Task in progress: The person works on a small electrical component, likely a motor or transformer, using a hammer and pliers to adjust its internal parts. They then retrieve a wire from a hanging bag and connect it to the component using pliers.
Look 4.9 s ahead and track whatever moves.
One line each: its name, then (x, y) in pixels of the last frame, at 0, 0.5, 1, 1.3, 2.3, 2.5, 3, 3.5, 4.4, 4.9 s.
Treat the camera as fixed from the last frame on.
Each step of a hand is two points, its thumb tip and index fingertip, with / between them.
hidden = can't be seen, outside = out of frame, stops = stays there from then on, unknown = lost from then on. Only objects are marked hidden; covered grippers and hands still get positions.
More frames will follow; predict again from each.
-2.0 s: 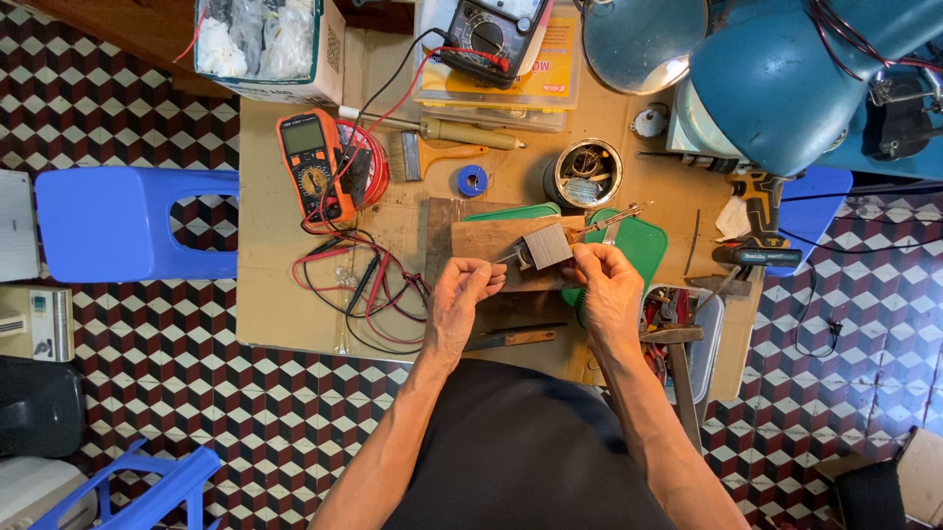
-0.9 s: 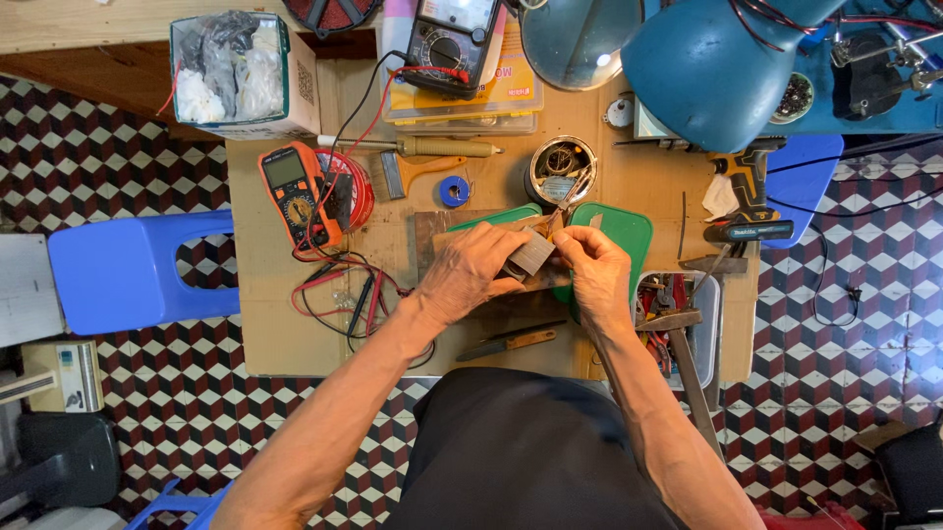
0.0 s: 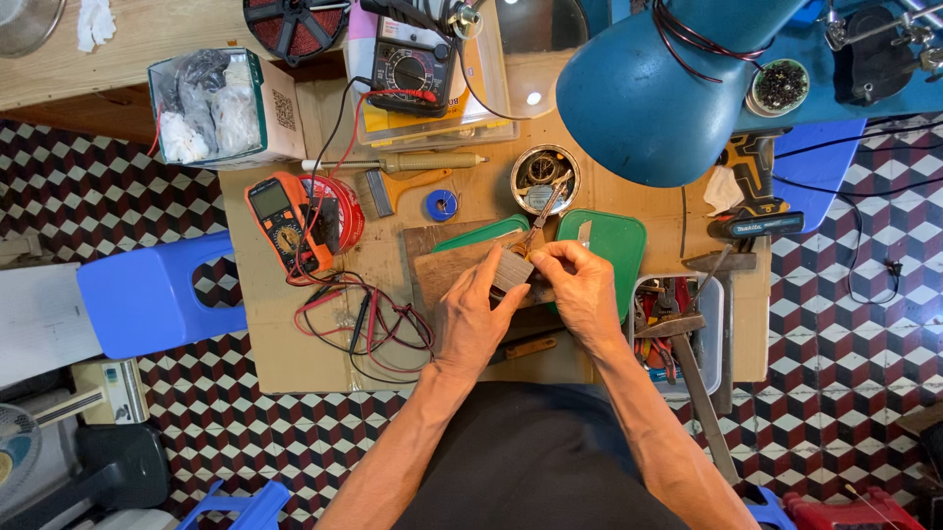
thin wooden shim stick: hidden hidden hidden hidden hidden hidden hidden hidden (562, 290) (539, 302)
left hand: (525, 288)/(497, 243) (522, 291)/(496, 243) (502, 317)/(504, 241) (504, 316)/(504, 240) (518, 303)/(510, 238) (520, 302)/(514, 244) (524, 300)/(516, 248) (524, 298)/(515, 247) (509, 296)/(483, 230) (515, 297)/(523, 278)
right hand: (538, 257)/(535, 261) (545, 263)/(536, 255) (539, 265)/(533, 253) (539, 267)/(535, 254) (554, 294)/(552, 286) (544, 300)/(542, 299) (547, 300)/(542, 301) (547, 295)/(541, 297) (576, 302)/(568, 305) (564, 298)/(554, 304)

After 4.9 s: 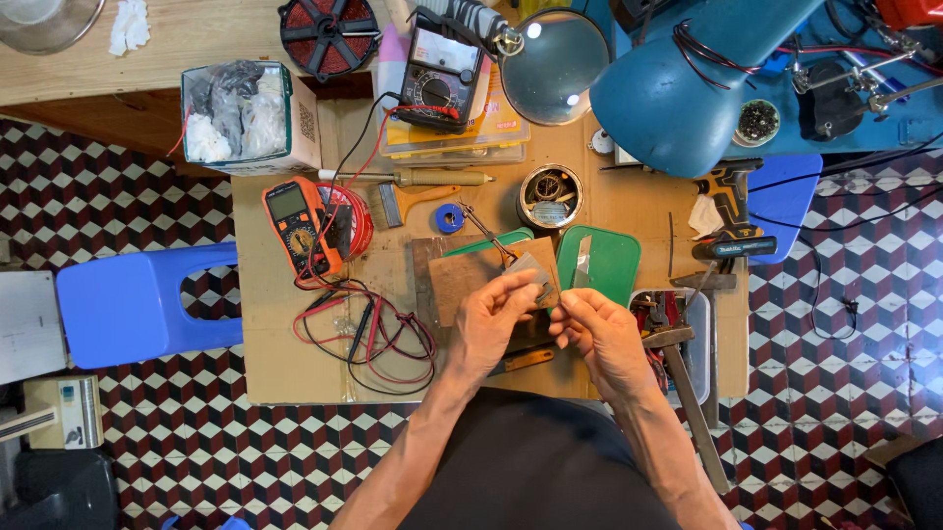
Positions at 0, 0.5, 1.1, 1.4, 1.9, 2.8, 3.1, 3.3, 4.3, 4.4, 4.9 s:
small transformer with wire leads: (528, 271) (528, 271) (528, 271) (528, 271) (522, 272) (526, 248) (534, 252) (532, 255) (522, 264) stops
thin wooden shim stick: (551, 299) (545, 292) (536, 304) (528, 299) (540, 274) (562, 227) (568, 230) (569, 232) (563, 242) (563, 243) hidden
left hand: (531, 291)/(536, 276) (539, 291)/(544, 291) (524, 284)/(531, 289) (509, 297)/(517, 293) (469, 299)/(466, 287) (546, 277)/(524, 225) (555, 279)/(531, 224) (551, 283)/(527, 227) (529, 291)/(516, 232) stops
right hand: (574, 297)/(562, 303) (566, 306)/(549, 312) (553, 313)/(541, 319) (537, 315)/(527, 315) (540, 283)/(555, 256) (532, 285)/(540, 237) (542, 288)/(545, 239) (546, 291)/(545, 231) (535, 300)/(537, 236) (536, 301)/(537, 236) (527, 298)/(539, 237)

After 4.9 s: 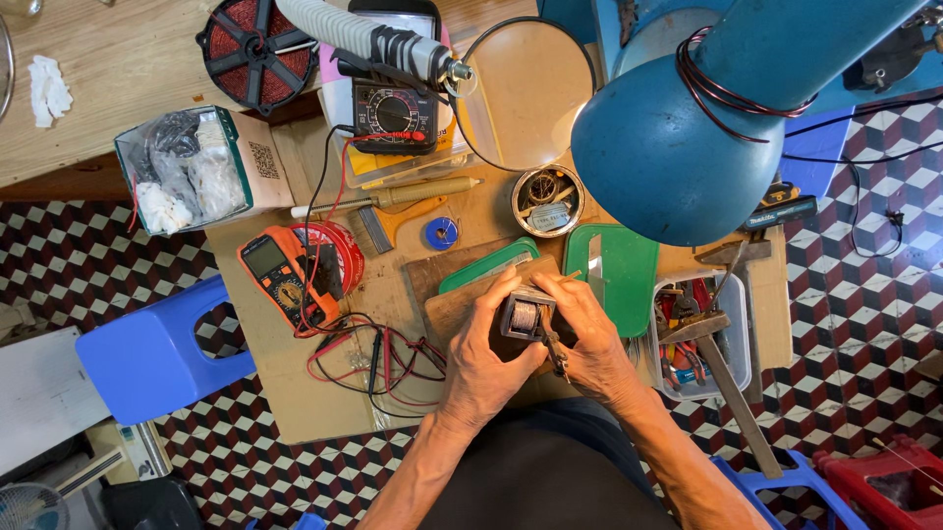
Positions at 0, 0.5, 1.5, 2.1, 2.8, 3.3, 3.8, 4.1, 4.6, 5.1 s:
small transformer with wire leads: (526, 317) (524, 319) (509, 311) (510, 307) (507, 306) (505, 308) (506, 309) (504, 306) (510, 309) (510, 313)
thin wooden shim stick: hidden hidden (564, 276) hidden hidden hidden hidden hidden hidden (548, 337)
left hand: (542, 344)/(513, 278) (538, 346)/(512, 280) (524, 331)/(508, 284) (496, 324)/(477, 297) (522, 325)/(493, 285) (516, 323)/(497, 285) (516, 313)/(499, 280) (516, 315)/(503, 286) (514, 317)/(499, 286) (521, 335)/(502, 290)
right hand: (538, 337)/(540, 272) (534, 339)/(539, 272) (524, 340)/(532, 286) (515, 329)/(526, 288) (521, 333)/(532, 291) (513, 339)/(526, 291) (509, 336)/(529, 290) (509, 335)/(527, 290) (517, 344)/(546, 291) (557, 342)/(553, 326)

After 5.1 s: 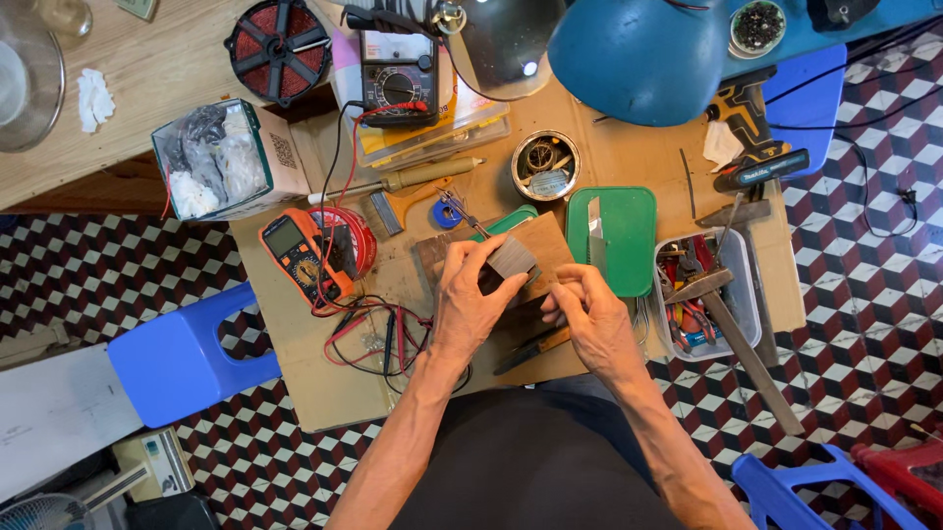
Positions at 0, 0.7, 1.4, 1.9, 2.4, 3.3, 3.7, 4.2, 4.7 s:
small transformer with wire leads: (511, 261) (511, 259) (508, 257) (501, 237) (513, 224) (515, 219) (508, 222) (498, 225) (494, 234)
thin wooden shim stick: (550, 284) (542, 275) (554, 267) (577, 230) (580, 192) (546, 197) (538, 198) (519, 201) (541, 202)
left hand: (522, 281)/(502, 238) (524, 278)/(504, 239) (518, 279)/(498, 237) (494, 249)/(479, 218) (496, 228)/(497, 206) (492, 218)/(501, 205) (486, 220)/(494, 208) (487, 229)/(483, 212) (486, 241)/(475, 220)
right hand: (557, 286)/(554, 275) (555, 283)/(547, 283) (563, 274)/(551, 278) (580, 248)/(579, 227) (582, 205)/(580, 179) (576, 195)/(571, 196) (561, 198)/(558, 200) (532, 213)/(536, 212) (561, 202)/(560, 193)

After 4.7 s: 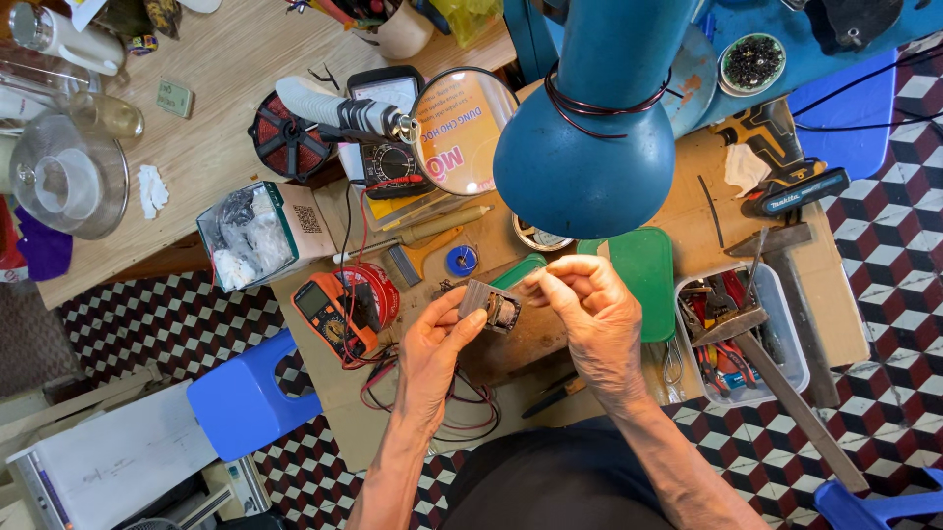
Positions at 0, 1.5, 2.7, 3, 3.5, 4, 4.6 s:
small transformer with wire leads: (489, 306) (492, 314) (498, 322) (505, 333) stops
thin wooden shim stick: (528, 280) (512, 308) (524, 324) (537, 334) stops
left hand: (479, 318)/(472, 290) (483, 331)/(473, 301) (514, 343)/(484, 311) (525, 356)/(482, 321) (525, 356)/(486, 323) stops
right hand: (547, 278)/(547, 268) (536, 315)/(524, 319) (532, 325)/(528, 327) (546, 336)/(542, 336) (555, 344)/(554, 344) (559, 337)/(554, 339) (549, 338)/(548, 343)

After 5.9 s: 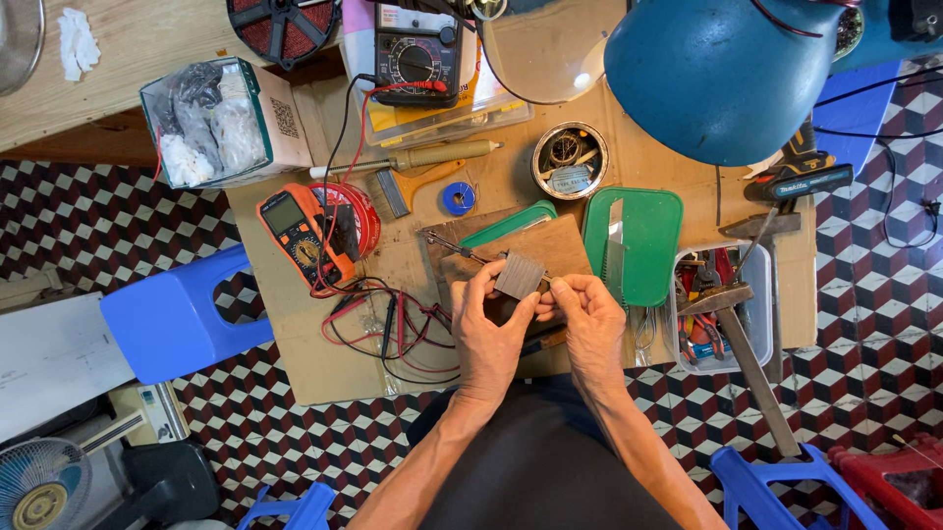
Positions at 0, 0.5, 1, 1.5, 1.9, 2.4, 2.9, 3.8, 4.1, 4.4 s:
small transformer with wire leads: (519, 277) (520, 277) (521, 278) (527, 257) (524, 252) (518, 252) (524, 263) (515, 286) (529, 280) (528, 279)
wooden-handled hammer: (738, 339) (738, 339) (738, 339) (738, 339) (738, 339) (738, 339) (735, 336) (640, 302) (611, 288) (609, 288)
left hand: (534, 299)/(504, 264) (536, 310)/(488, 263) (519, 308)/(486, 277) (554, 283)/(513, 228) (547, 280)/(504, 224) (495, 241)/(516, 232) (517, 268)/(517, 263) (523, 307)/(513, 286) (546, 298)/(527, 253) (542, 286)/(524, 252)
right hand: (559, 283)/(554, 283) (559, 278)/(554, 279) (525, 302)/(530, 252) (531, 279)/(541, 225) (533, 275)/(537, 216) (575, 320)/(623, 251) (723, 347)/(748, 326) (624, 309)/(610, 302) (602, 288)/(589, 277) (603, 283)/(587, 266)

